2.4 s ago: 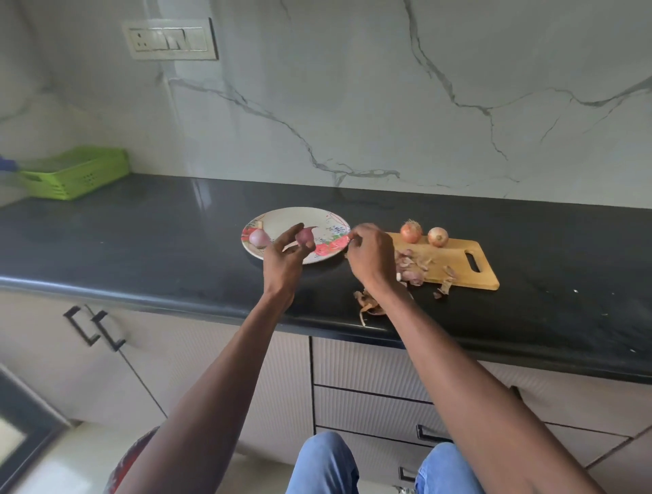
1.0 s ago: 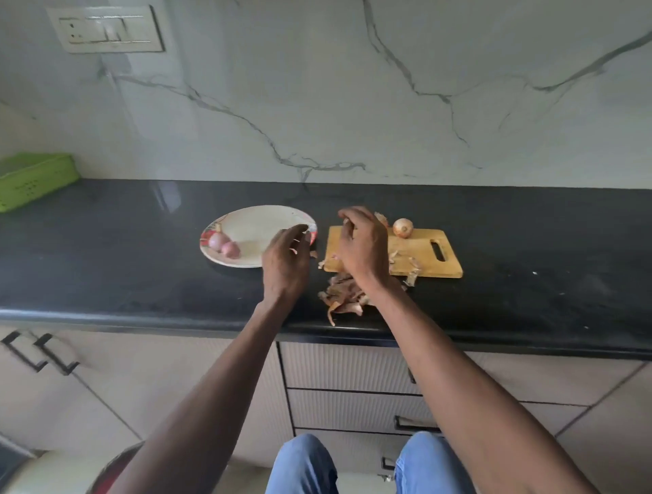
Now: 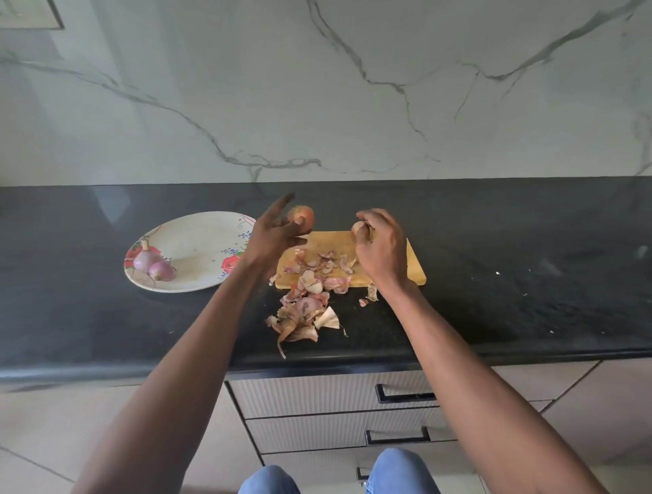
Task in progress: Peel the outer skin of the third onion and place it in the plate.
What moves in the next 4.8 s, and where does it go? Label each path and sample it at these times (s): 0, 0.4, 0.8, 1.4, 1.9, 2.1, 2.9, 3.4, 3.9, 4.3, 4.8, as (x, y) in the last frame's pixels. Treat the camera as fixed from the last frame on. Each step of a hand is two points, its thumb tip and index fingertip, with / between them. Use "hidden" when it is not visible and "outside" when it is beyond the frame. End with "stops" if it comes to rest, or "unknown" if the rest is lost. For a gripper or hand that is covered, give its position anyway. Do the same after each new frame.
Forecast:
orange-skinned onion: (302, 218) (299, 231) (294, 230) (301, 231) (294, 226) (294, 225) (296, 230) (293, 225) (293, 225) (295, 230) (299, 231)
left hand: (302, 224)/(296, 202) (289, 223)/(295, 232) (291, 229)/(291, 227) (296, 230)/(297, 227) (285, 222)/(290, 221) (287, 224)/(288, 223) (292, 232)/(292, 224) (287, 227)/(283, 223) (290, 233)/(288, 219) (290, 231)/(288, 224) (294, 229)/(294, 224)
right hand: (364, 226)/(360, 216) (306, 233)/(309, 220) (304, 236)/(305, 224) (311, 233)/(312, 232) (318, 231)/(315, 212) (302, 231)/(307, 215) (314, 237)/(311, 235) (318, 233)/(315, 231) (304, 225)/(306, 226) (309, 232)/(310, 229) (317, 229)/(313, 228)

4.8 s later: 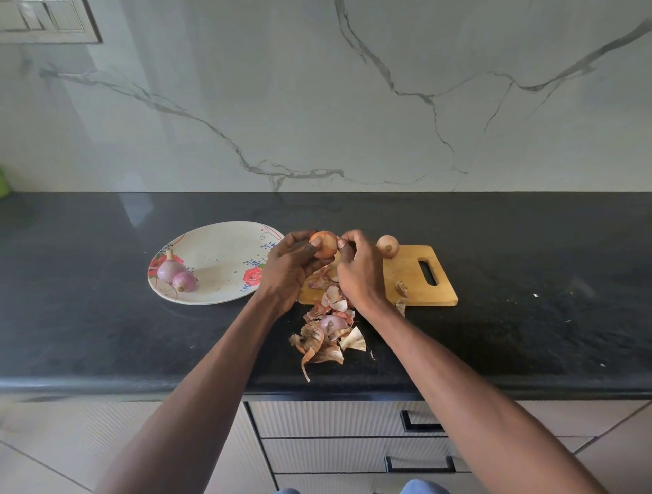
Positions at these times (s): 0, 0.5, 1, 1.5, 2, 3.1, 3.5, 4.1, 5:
left hand: (320, 243)/(319, 237) (314, 245)/(314, 234) (313, 243)/(321, 238) (320, 246)/(324, 241) (311, 238)/(315, 237) (310, 236)/(317, 243) (307, 238)/(311, 243) (303, 249)/(311, 236) (310, 236)/(313, 234)
right hand: (343, 243)/(338, 242) (343, 248)/(342, 248) (326, 245)/(328, 233) (341, 243)/(339, 242) (330, 240)/(334, 229) (312, 258)/(326, 236) (317, 258)/(321, 236) (326, 246)/(324, 228) (318, 253)/(320, 230)

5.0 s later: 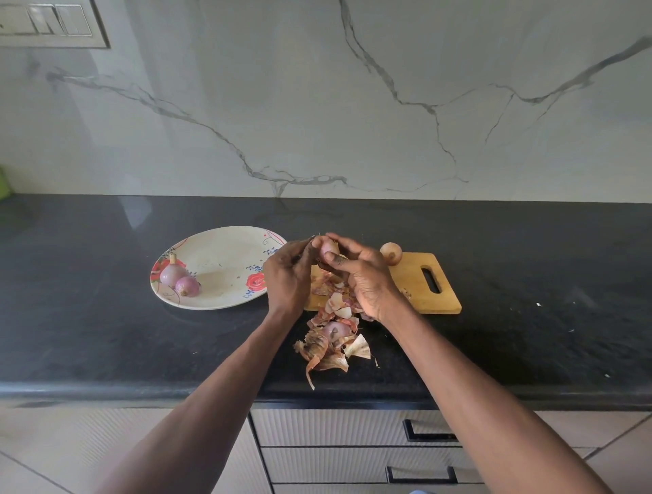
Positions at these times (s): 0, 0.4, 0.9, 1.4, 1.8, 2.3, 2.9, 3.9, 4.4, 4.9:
orange-skinned onion: (327, 247) (323, 251) (329, 247) (326, 246) (327, 249) (323, 245) (328, 248) (314, 242) (328, 249) (323, 247)
left hand: (315, 242)/(318, 240) (303, 241)/(308, 245) (308, 247)/(311, 245) (318, 243)/(326, 240) (318, 241)/(328, 248) (315, 240)/(324, 243) (321, 248)/(329, 244) (307, 243)/(312, 233) (318, 250)/(325, 241) (317, 246)/(324, 243)
right hand: (323, 260)/(324, 236) (319, 262)/(322, 242) (325, 256)/(332, 241) (330, 256)/(335, 238) (346, 248)/(341, 244) (352, 248)/(352, 237) (343, 249)/(339, 248) (341, 251)/(343, 235) (338, 249)/(340, 241) (333, 251)/(338, 244)

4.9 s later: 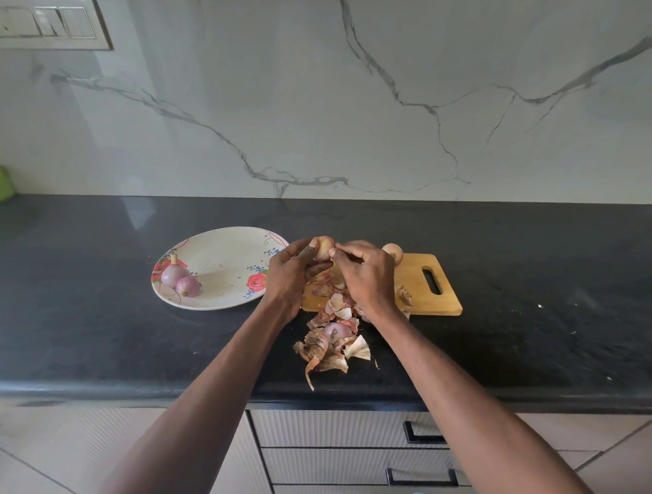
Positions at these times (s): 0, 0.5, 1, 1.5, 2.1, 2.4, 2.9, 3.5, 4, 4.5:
orange-skinned onion: (323, 247) (323, 251) (326, 255) (330, 255) (321, 250) (326, 250) (321, 250) (324, 251) (328, 258) (329, 259)
right hand: (333, 251)/(338, 244) (331, 258)/(334, 251) (335, 261)/(341, 264) (338, 261)/(350, 265) (334, 256)/(336, 249) (339, 255)/(340, 258) (336, 248)/(339, 243) (332, 255)/(334, 242) (339, 255)/(336, 253) (340, 252)/(334, 255)

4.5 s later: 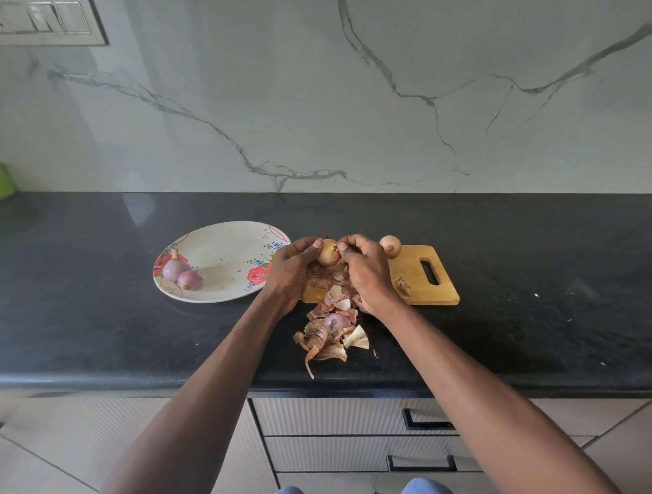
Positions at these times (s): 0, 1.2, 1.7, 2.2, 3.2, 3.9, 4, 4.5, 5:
orange-skinned onion: (328, 252) (327, 247) (320, 244) (316, 244) (323, 249) (323, 254) stops
left hand: (320, 247)/(331, 245) (328, 250)/(328, 242) (313, 245)/(316, 238) (320, 248)/(317, 241) (319, 251)/(321, 242) stops
right hand: (339, 244)/(333, 247) (348, 251)/(351, 244) (355, 256)/(353, 238) (334, 251)/(334, 247) (331, 245)/(337, 237) (332, 254)/(336, 264) (334, 255)/(338, 263) (336, 250)/(335, 246) (340, 260)/(341, 254)

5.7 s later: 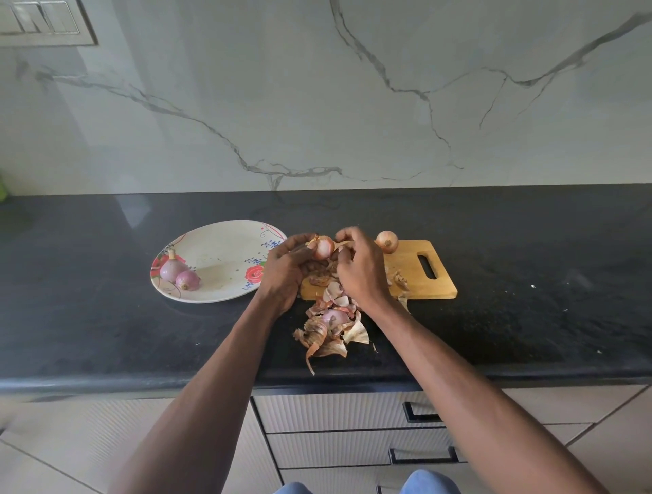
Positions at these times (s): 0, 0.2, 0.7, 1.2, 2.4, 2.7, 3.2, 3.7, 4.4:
right hand: (341, 246)/(339, 238) (330, 246)/(332, 237) (329, 248)/(333, 244) (332, 243)/(332, 248) (330, 246)/(333, 242) (329, 249)/(333, 246) (333, 258)/(339, 259) (335, 241)/(333, 251) (332, 247)/(331, 245)

